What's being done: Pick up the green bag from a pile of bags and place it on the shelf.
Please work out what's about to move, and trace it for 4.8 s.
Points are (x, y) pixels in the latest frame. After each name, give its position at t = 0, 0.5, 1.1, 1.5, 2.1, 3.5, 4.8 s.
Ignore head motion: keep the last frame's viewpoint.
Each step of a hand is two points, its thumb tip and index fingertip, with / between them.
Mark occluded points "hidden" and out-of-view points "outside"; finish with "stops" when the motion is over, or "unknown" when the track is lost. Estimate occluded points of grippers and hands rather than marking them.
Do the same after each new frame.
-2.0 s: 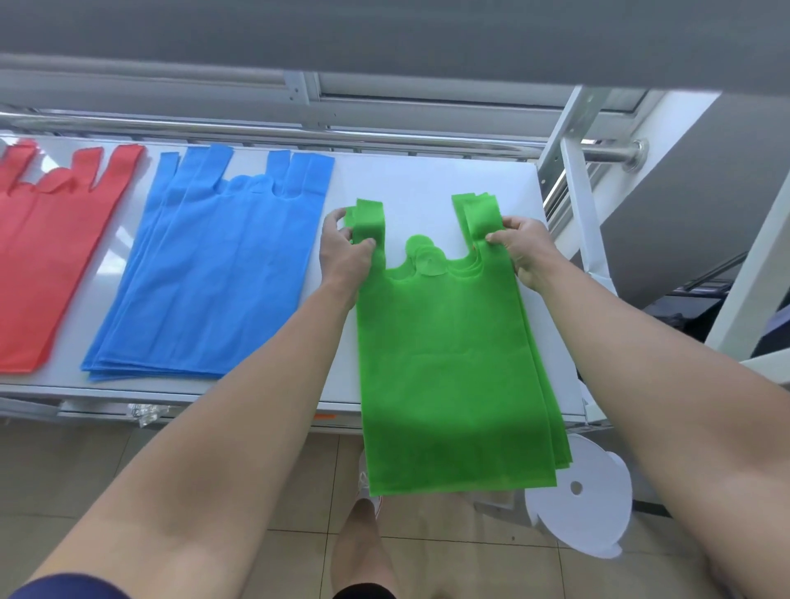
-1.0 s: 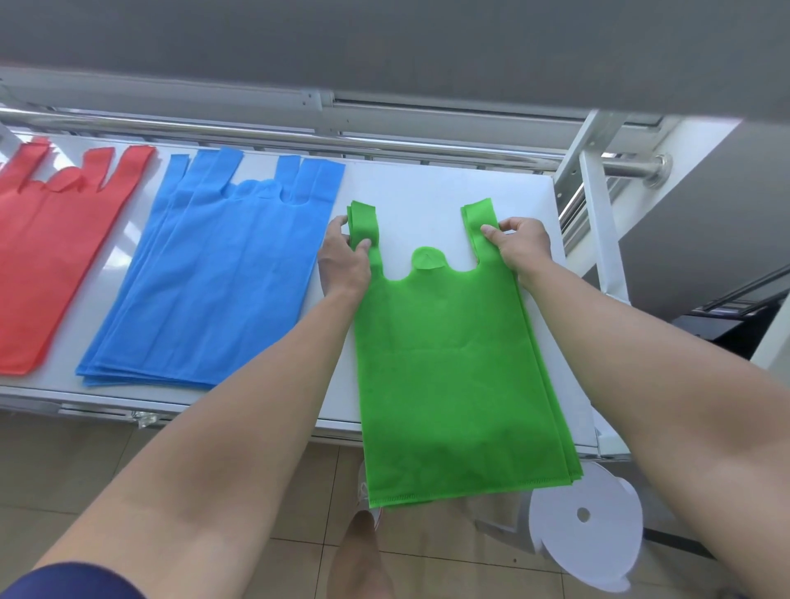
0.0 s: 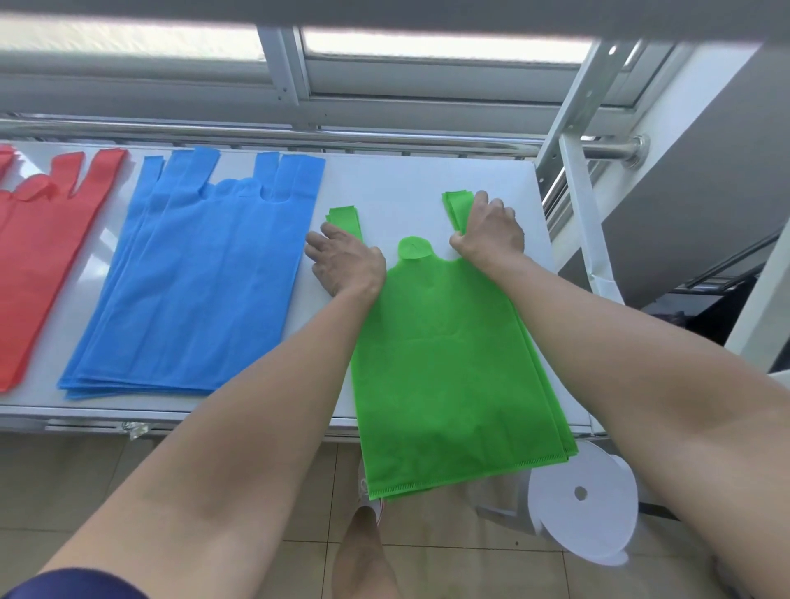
stack of green bags: (447, 352) (442, 347) (433, 341) (425, 353) (453, 290) stops
left hand: (369, 248)/(330, 232) (378, 365)/(346, 345) (385, 406)/(370, 412) (390, 431)/(375, 434) (390, 347)/(362, 330) (474, 360)/(468, 349) (404, 338)/(362, 300)
right hand: (459, 234)/(481, 206) (496, 340)/(523, 304) (544, 418)/(557, 396) (500, 444)/(513, 431) (522, 369)/(543, 349) (537, 380)/(551, 360) (520, 366)/(545, 333)

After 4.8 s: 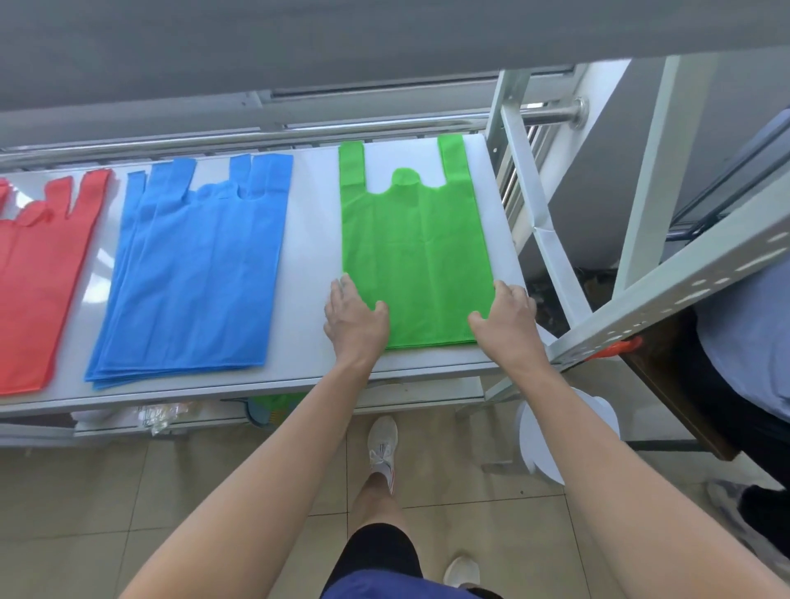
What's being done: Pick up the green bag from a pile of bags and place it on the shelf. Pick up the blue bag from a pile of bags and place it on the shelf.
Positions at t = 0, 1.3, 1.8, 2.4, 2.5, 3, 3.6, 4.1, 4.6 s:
stack of blue bags: (195, 273) (195, 273) (184, 279) (202, 328) (207, 329) (242, 327) (238, 326) (245, 330) (249, 331)
left hand: (377, 303)/(338, 275) (207, 419)/(182, 391) (130, 341)/(68, 331) (118, 397)/(124, 373) (121, 363)/(115, 340) (180, 272)/(152, 261) (167, 242)/(153, 251) (162, 248)/(146, 231) (173, 243)/(141, 233)
right hand: (479, 314)/(500, 284) (396, 373)/(398, 310) (209, 331)/(255, 323) (239, 376)/(254, 363) (265, 338)/(268, 335) (277, 242)/(284, 246) (275, 232)/(270, 217) (272, 239)/(289, 235) (265, 240)/(299, 223)

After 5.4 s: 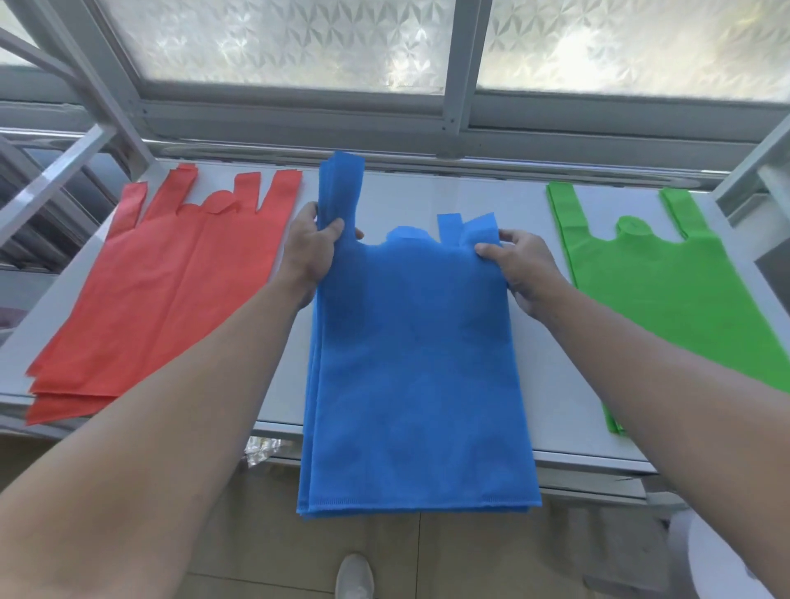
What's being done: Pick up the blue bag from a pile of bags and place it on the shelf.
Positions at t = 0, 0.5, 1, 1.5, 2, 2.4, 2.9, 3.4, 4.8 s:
stack of blue bags: (417, 358) (410, 367) (412, 374) (411, 373) (409, 361) (408, 359) (425, 303) (426, 336) (435, 342)
left hand: (336, 225)/(342, 216) (315, 245)/(325, 229) (317, 257)/(322, 243) (339, 269)/(305, 253) (322, 427)/(297, 447) (327, 438)/(339, 446) (339, 347)/(336, 363) (365, 284)/(344, 295) (388, 173)/(384, 185)
right hand: (477, 249)/(484, 238) (462, 260)/(455, 232) (451, 241)/(447, 238) (453, 274)/(481, 262) (520, 425)/(548, 445) (499, 431)/(518, 435) (488, 387)/(477, 380) (498, 300)/(493, 303) (470, 167)/(463, 166)

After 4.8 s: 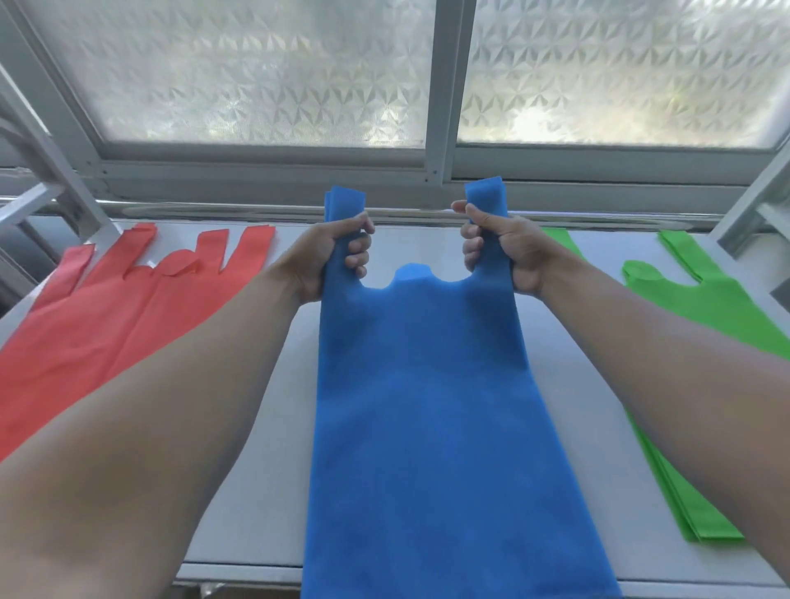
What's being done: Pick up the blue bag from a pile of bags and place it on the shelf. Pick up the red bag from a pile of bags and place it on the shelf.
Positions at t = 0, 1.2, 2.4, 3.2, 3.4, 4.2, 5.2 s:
stack of blue bags: (434, 414) (424, 376) (443, 364) stops
stack of red bags: (123, 333) (123, 333) (123, 333) (123, 333) (109, 378) (155, 407) (139, 433)
left hand: (371, 219)/(367, 233) (301, 457)/(317, 454) outside outside outside (39, 410)/(24, 376) outside
right hand: (464, 210)/(455, 210) (553, 452)/(530, 414) (188, 518)/(215, 417) (102, 533)/(118, 464) (159, 426)/(185, 385) (209, 423)/(224, 417) (204, 431)/(249, 395)

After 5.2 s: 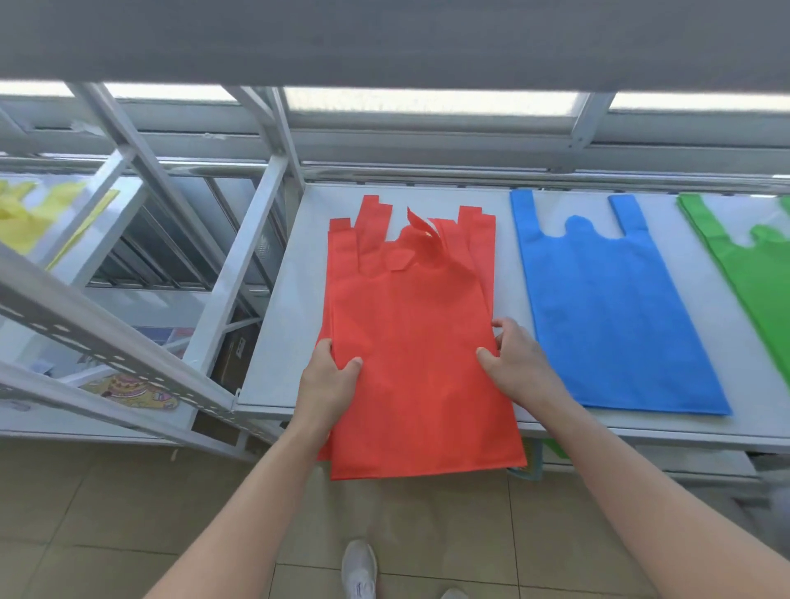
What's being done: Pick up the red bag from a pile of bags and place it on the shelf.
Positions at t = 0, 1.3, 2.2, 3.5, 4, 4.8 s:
stack of red bags: (417, 350) (416, 361) (410, 363) (419, 346) (423, 351) (410, 330)
left hand: (357, 355)/(349, 345) (349, 324)/(339, 293) (349, 265)/(335, 252) (386, 256)/(350, 233) (395, 255)/(369, 250) (382, 257)/(356, 215)
right hand: (480, 348)/(492, 326) (470, 317)/(460, 298) (447, 240)/(453, 244) (464, 259)/(501, 252) (466, 259)/(493, 243) (454, 246)/(471, 229)

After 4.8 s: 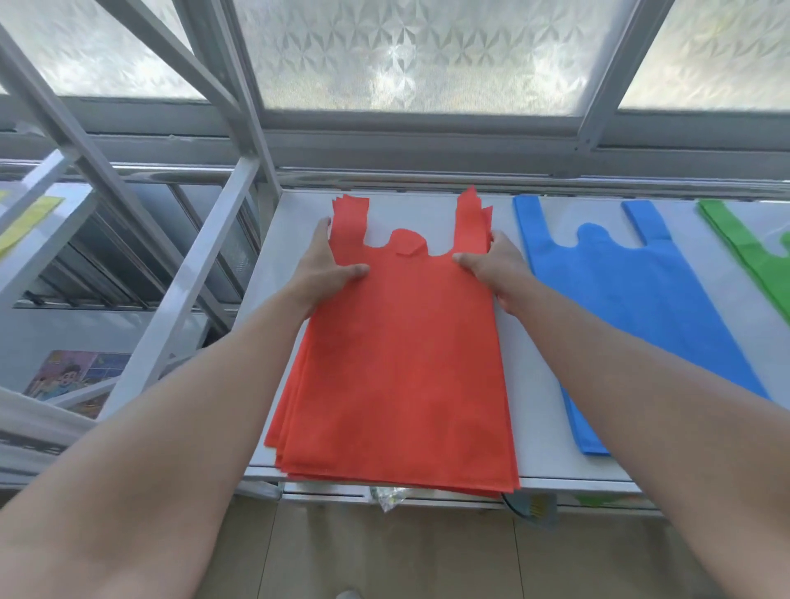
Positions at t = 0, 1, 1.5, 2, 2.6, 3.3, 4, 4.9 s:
stack of red bags: (404, 356) (410, 364) (409, 405) (414, 370) (419, 361) (413, 365) stops
left hand: (369, 271)/(338, 223) (340, 409)/(342, 421) (338, 493)/(343, 492) (454, 514)/(450, 441) (423, 476)/(466, 446) (373, 452)/(371, 423) (330, 466)/(333, 498) (363, 482)/(388, 463)
right hand: (453, 257)/(472, 238) (480, 414)/(488, 430) (523, 491)/(532, 541) (510, 460)/(501, 460) (520, 474)/(505, 459) (541, 455)/(531, 431) (481, 482)/(499, 418) (512, 426)/(521, 392)

